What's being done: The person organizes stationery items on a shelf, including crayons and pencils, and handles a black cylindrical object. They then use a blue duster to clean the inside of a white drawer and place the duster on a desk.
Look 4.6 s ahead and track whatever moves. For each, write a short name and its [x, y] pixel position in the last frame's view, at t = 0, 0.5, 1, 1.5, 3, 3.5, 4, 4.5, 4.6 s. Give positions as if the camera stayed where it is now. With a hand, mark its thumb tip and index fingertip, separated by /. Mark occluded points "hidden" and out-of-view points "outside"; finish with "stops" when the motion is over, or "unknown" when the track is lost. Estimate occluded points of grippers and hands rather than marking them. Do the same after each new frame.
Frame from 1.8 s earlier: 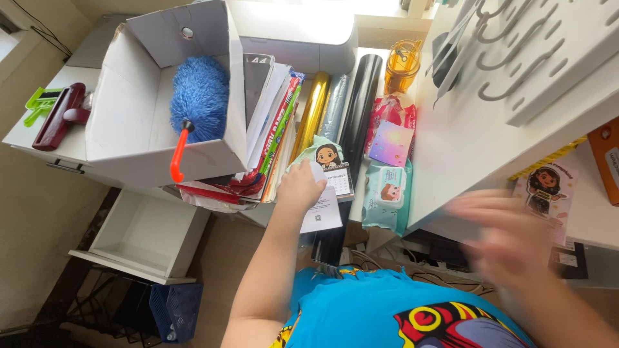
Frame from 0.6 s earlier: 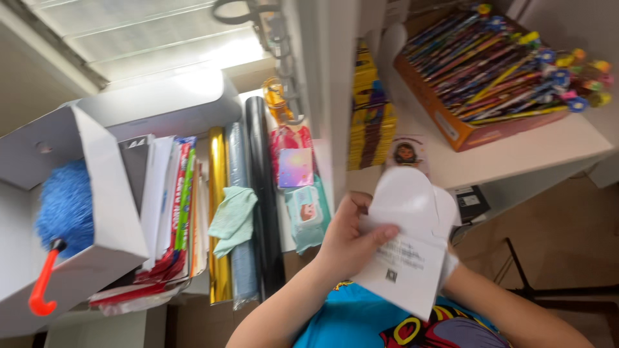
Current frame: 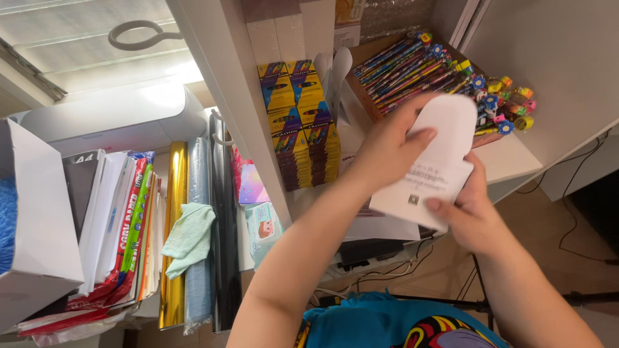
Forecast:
white die-cut card with QR code: [430, 162] [386, 64] [343, 66] [339, 45] [345, 66] stops
folded white card stand: hidden hidden hidden hidden [422, 156] [385, 57] [324, 57] stops
left hand: [430, 133]/[430, 95] [340, 116]/[336, 86] [357, 97]/[333, 86] [345, 87]/[340, 72] [394, 159]/[408, 132] [360, 143]/[347, 100] [354, 135]/[351, 105] [332, 106]/[332, 92] [333, 102]/[332, 90]
right hand: [434, 203]/[454, 154] [374, 101]/[410, 68] [344, 125]/[355, 82] [338, 129]/[355, 90] [456, 160]/[447, 108] [386, 106]/[391, 104] [334, 102]/[338, 97] [366, 82]/[363, 77] [359, 81]/[362, 76]

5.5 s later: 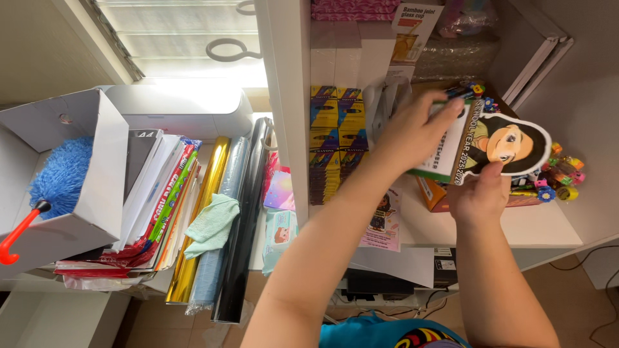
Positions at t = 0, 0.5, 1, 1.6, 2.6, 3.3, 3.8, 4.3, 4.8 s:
cartoon girl mini calendar: [479, 143] [433, 113] [371, 121] [372, 124] [368, 114] stops
stack of pink cartoon cards: [383, 218] [383, 218] [383, 218] [383, 218] [383, 218] [383, 218] [387, 215] [429, 221] [405, 223]
left hand: [458, 105]/[444, 98] [415, 136]/[389, 120] [394, 270]/[394, 225] [394, 335]/[397, 312] outside/[372, 308] [408, 347]/[409, 324] [377, 240]/[379, 225] [417, 272]/[411, 235] [403, 234]/[386, 195]
right hand: [449, 169]/[473, 153] [431, 153]/[437, 135] [370, 138]/[371, 133] [380, 155]/[379, 160] [369, 135]/[390, 118] [380, 175]/[386, 172] [396, 238]/[406, 219] [432, 242]/[445, 203] [427, 234]/[414, 220]

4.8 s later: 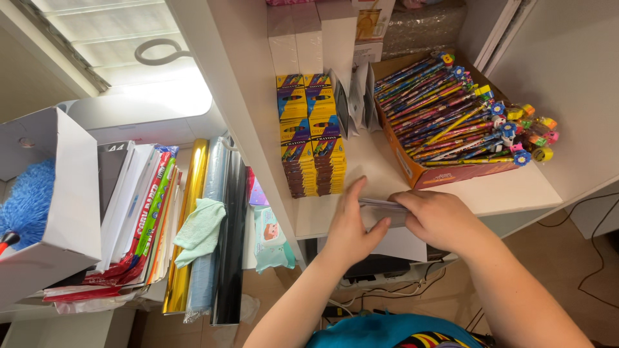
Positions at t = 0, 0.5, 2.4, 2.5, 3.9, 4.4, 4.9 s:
black vinyl roll: [232, 237] [232, 237] [205, 208] [208, 213] [228, 271] [230, 285] [232, 314]
left hand: [385, 220]/[364, 183] [368, 218]/[356, 202] [229, 302]/[225, 281] [224, 300]/[221, 280] [226, 282]/[207, 265] [255, 322]/[253, 302] [225, 289]/[237, 294]

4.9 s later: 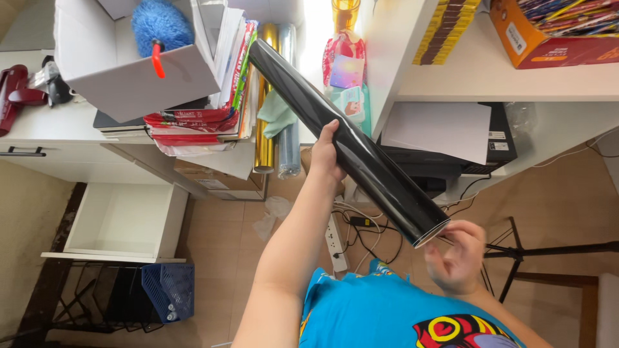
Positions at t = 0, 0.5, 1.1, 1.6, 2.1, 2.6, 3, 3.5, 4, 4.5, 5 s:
black vinyl roll: [346, 145] [345, 134] [360, 134] [352, 124] [333, 125] [342, 114] [345, 110] [352, 127] [335, 133] [340, 125] [340, 125]
left hand: [337, 128]/[345, 136] [333, 125]/[334, 130] [335, 118]/[336, 118] [348, 115]/[342, 116] [337, 109]/[334, 110] [345, 103]/[343, 104] [357, 112]/[346, 108] [337, 124]/[340, 121] [289, 147]/[289, 135] [230, 135]/[221, 116] [222, 217]/[226, 205]
right hand: [431, 250]/[439, 234] [400, 241]/[393, 219] [442, 241]/[436, 229] [436, 243]/[437, 242] [423, 242]/[422, 226] [412, 234]/[404, 227] [439, 207]/[393, 206] [373, 213]/[349, 206] [315, 200]/[333, 175] [313, 162]/[322, 152] [310, 183]/[309, 176]

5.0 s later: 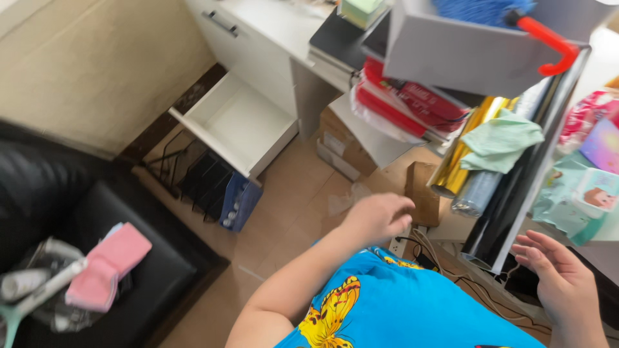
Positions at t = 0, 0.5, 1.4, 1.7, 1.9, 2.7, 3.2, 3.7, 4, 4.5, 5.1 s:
mint electric fly swatter: [14, 311] [14, 311] [14, 311] [14, 311] [14, 311] [14, 311] [33, 314] outside stops
small white cylindrical container: [23, 284] [23, 284] [23, 284] [23, 284] [23, 284] [29, 275] outside outside outside outside outside
stack of pink folded cloths: [108, 267] [108, 267] [108, 267] [108, 267] [108, 267] [108, 267] [108, 267] [108, 267] [104, 260] [123, 258] [43, 285]
left hand: [411, 220]/[415, 206] [369, 327]/[362, 313] [237, 314]/[233, 309] [212, 311]/[210, 308] [194, 307]/[194, 303] [42, 270]/[10, 265] outside outside outside outside [56, 298]/[62, 282]
right hand: [529, 253]/[526, 242] [447, 318]/[438, 299] [287, 302]/[286, 286] [267, 274]/[265, 262] [249, 248]/[247, 239] [116, 283]/[117, 273] [107, 273]/[104, 258] outside/[15, 346] [94, 286]/[91, 261] [117, 252]/[147, 233] [65, 278]/[67, 274]

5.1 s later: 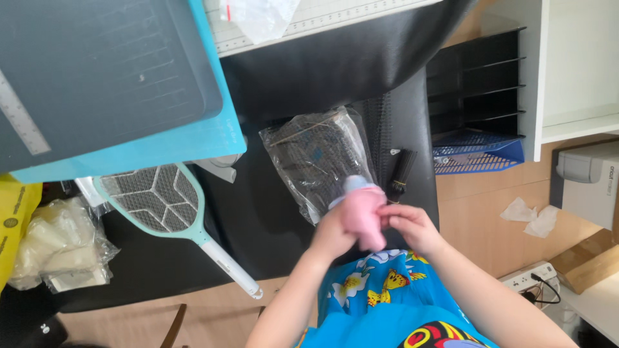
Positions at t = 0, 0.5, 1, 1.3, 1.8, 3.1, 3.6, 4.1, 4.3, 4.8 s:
stack of pink folded cloths: [361, 213] [269, 217] [276, 213] [276, 213] [276, 213] [276, 213] [276, 213] [276, 213] [276, 213] hidden
clear plastic bag of black binding coils: [317, 162] [317, 162] [322, 166] [324, 166] [331, 161] [325, 179] [327, 169] [309, 179] stops
banded bundle of black binding strips: [401, 174] [401, 174] [410, 178] [408, 179] [408, 179] [407, 180] [371, 151] [346, 154] [350, 166] [350, 166]
left hand: [365, 234]/[360, 206] [276, 231]/[258, 212] [387, 176]/[355, 150] [362, 178]/[353, 158] [360, 193]/[358, 173] [371, 170]/[375, 147] [362, 138]/[369, 116] [296, 167]/[263, 166] [324, 178]/[293, 162] [565, 340]/[565, 323]
right hand: [388, 223]/[383, 211] [391, 162]/[394, 159] [413, 165]/[418, 155] [428, 189]/[426, 184] [398, 151]/[397, 139] [392, 197]/[412, 191] [371, 173]/[380, 158] [352, 177]/[356, 159] [391, 180]/[394, 172] [522, 296]/[529, 287]

